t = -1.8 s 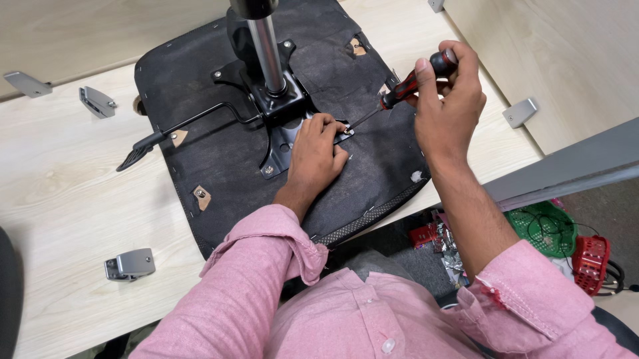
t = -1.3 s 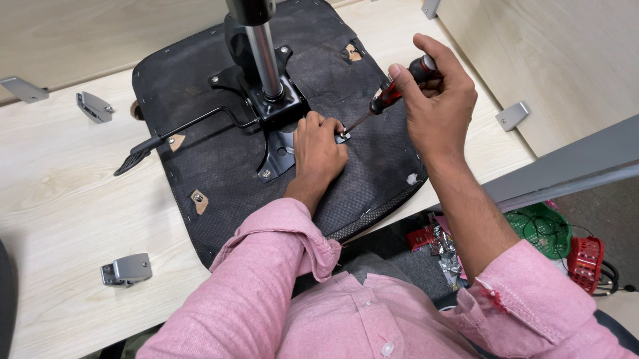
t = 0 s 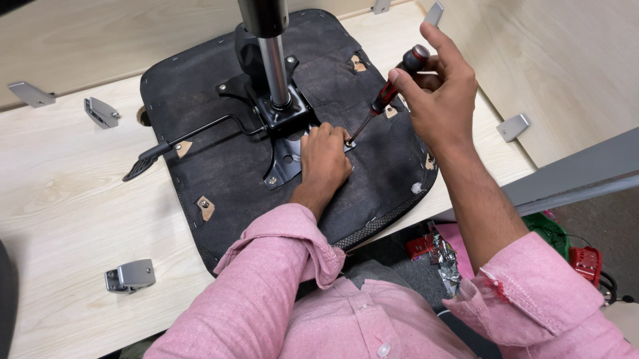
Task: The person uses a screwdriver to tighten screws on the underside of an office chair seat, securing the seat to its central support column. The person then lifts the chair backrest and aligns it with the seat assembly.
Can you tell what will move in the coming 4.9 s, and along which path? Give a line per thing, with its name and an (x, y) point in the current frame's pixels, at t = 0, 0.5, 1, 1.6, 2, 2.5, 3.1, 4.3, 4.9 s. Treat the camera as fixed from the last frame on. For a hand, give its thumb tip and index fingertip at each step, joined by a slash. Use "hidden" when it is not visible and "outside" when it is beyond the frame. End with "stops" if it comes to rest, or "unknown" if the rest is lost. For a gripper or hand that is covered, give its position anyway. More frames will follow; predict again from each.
red and black screwdriver: (387, 93) (368, 90) (377, 90) (381, 98) (389, 105) (418, 120) (401, 129) stops
left hand: (341, 158)/(346, 137) (339, 158)/(344, 137) (339, 155)/(344, 135) (339, 157)/(346, 138) (348, 156)/(344, 141) (352, 140)/(347, 140) (360, 140)/(347, 141) (354, 138)/(349, 145) (355, 132)/(353, 134)
right hand: (396, 77)/(423, 31) (373, 63)/(387, 23) (389, 66)/(399, 18) (396, 73)/(409, 24) (402, 77)/(412, 47) (447, 108)/(460, 110) (428, 120)/(437, 120) (421, 118)/(434, 115) (421, 117)/(434, 115)

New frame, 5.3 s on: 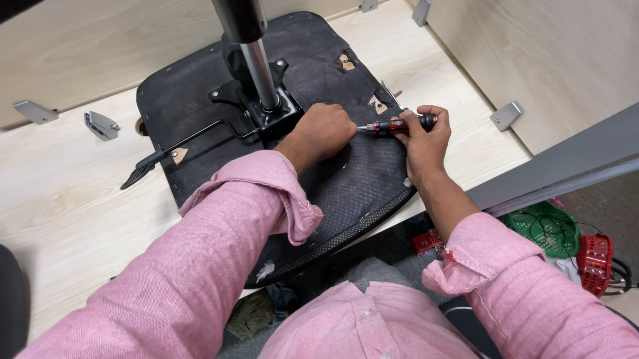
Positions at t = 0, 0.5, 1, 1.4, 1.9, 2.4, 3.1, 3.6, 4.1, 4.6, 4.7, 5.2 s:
left hand: (340, 132)/(337, 136) (345, 136)/(335, 136) (347, 133)/(336, 136) (343, 130)/(337, 135) (348, 132)/(336, 127) (341, 136)/(337, 132) (345, 141)/(345, 135) (350, 139)/(337, 138) (346, 141)/(336, 139) (346, 140)/(344, 133) (344, 145)/(344, 135) (346, 140)/(333, 135)

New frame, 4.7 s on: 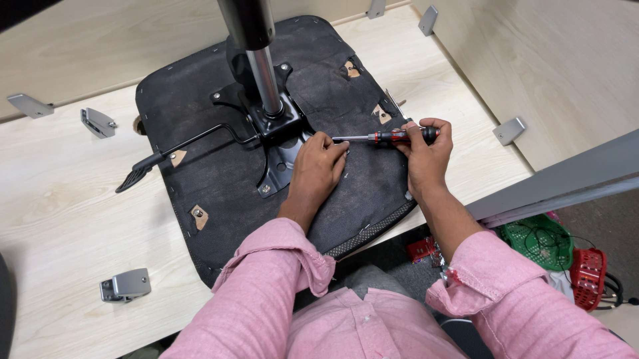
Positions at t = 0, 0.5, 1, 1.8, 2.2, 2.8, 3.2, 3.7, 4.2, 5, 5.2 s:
red and black screwdriver: (386, 137) (386, 138) (386, 137) (386, 137) (397, 143) (404, 119) (393, 122) (381, 121) (373, 115) (376, 103) (379, 101)
left hand: (345, 154)/(346, 144) (347, 149)/(335, 144) (351, 141)/(334, 137) (347, 149)/(345, 141) (347, 150)/(347, 144) (347, 149)/(344, 139) stops
right hand: (411, 124)/(422, 122) (410, 125)/(421, 123) (410, 124)/(421, 122) (410, 124)/(420, 122) (423, 132)/(431, 130) (424, 97)/(437, 83) (405, 100)/(416, 84) (393, 103)/(397, 76) (368, 100)/(388, 72) (393, 86)/(389, 47) (387, 74)/(393, 41)

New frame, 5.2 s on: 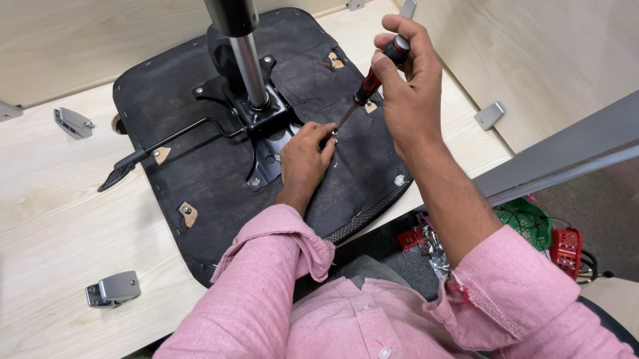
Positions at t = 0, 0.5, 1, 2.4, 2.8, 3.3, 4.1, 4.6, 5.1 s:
red and black screwdriver: (368, 86) (370, 92) (382, 99) (386, 99) (376, 105) (385, 105) (412, 110) (411, 113) (421, 171)
silver screw: (333, 134) (335, 139) (333, 139) (332, 138) (332, 137) hidden hidden hidden (359, 108)
left hand: (332, 140)/(333, 128) (338, 142)/(332, 136) (337, 141)/(329, 136) (338, 140)/(329, 140) (335, 139)/(331, 133) (338, 141)/(331, 135) (333, 138)/(324, 138) (331, 134)/(326, 133) (351, 101)/(350, 96)
right hand: (376, 58)/(381, 22) (385, 69)/(394, 25) (402, 74)/(414, 29) (404, 80)/(429, 35) (389, 94)/(399, 54) (398, 91)/(412, 50) (436, 94)/(454, 61) (438, 96)/(454, 68) (427, 108)/(428, 94)

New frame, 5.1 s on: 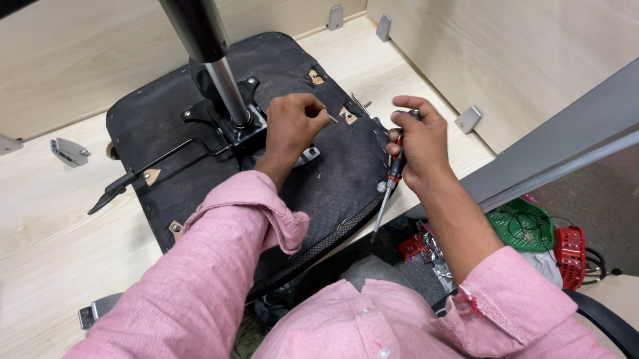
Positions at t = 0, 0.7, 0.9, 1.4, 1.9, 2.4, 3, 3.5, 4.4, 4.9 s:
red and black screwdriver: (394, 174) (397, 169) (406, 170) (381, 124) (395, 121) (388, 125) (391, 145) (255, 130) (180, 160) (158, 145)
silver screw: (332, 119) (371, 121) (371, 118) (361, 127) hidden hidden hidden hidden hidden hidden
left hand: (324, 113)/(322, 109) (368, 117)/(364, 114) (350, 127)/(349, 123) (342, 135)/(341, 132) (339, 139)/(338, 138) (341, 142)/(340, 140) (302, 139)/(299, 136) (220, 190)/(216, 180) (218, 195)/(209, 195) (223, 194)/(211, 194)
right hand: (393, 114)/(393, 101) (371, 120)/(371, 124) (377, 133)/(377, 129) (368, 129)/(366, 121) (382, 123)/(383, 123) (373, 122)/(371, 121) (347, 127)/(344, 119) (239, 105)/(238, 78) (170, 141)/(142, 108) (150, 145)/(112, 99)

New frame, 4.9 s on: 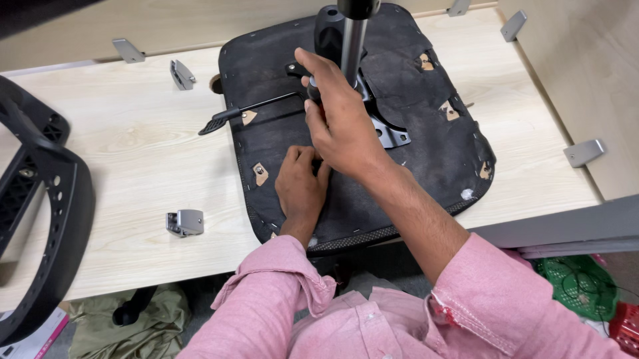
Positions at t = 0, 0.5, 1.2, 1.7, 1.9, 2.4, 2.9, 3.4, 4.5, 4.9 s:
red and black screwdriver: (316, 105) (318, 126) (322, 118) (320, 111) (322, 113) (325, 112) (329, 119) (337, 113) (326, 116) (335, 115)
right hand: (308, 102)/(298, 52) (292, 97)/(289, 105) (311, 103)/(306, 75) (316, 110)/(302, 80) (312, 111)/(313, 88) (321, 108)/(316, 81) (319, 117)/(320, 90) (343, 108)/(335, 74) (325, 117)/(312, 80) (331, 106)/(327, 75)

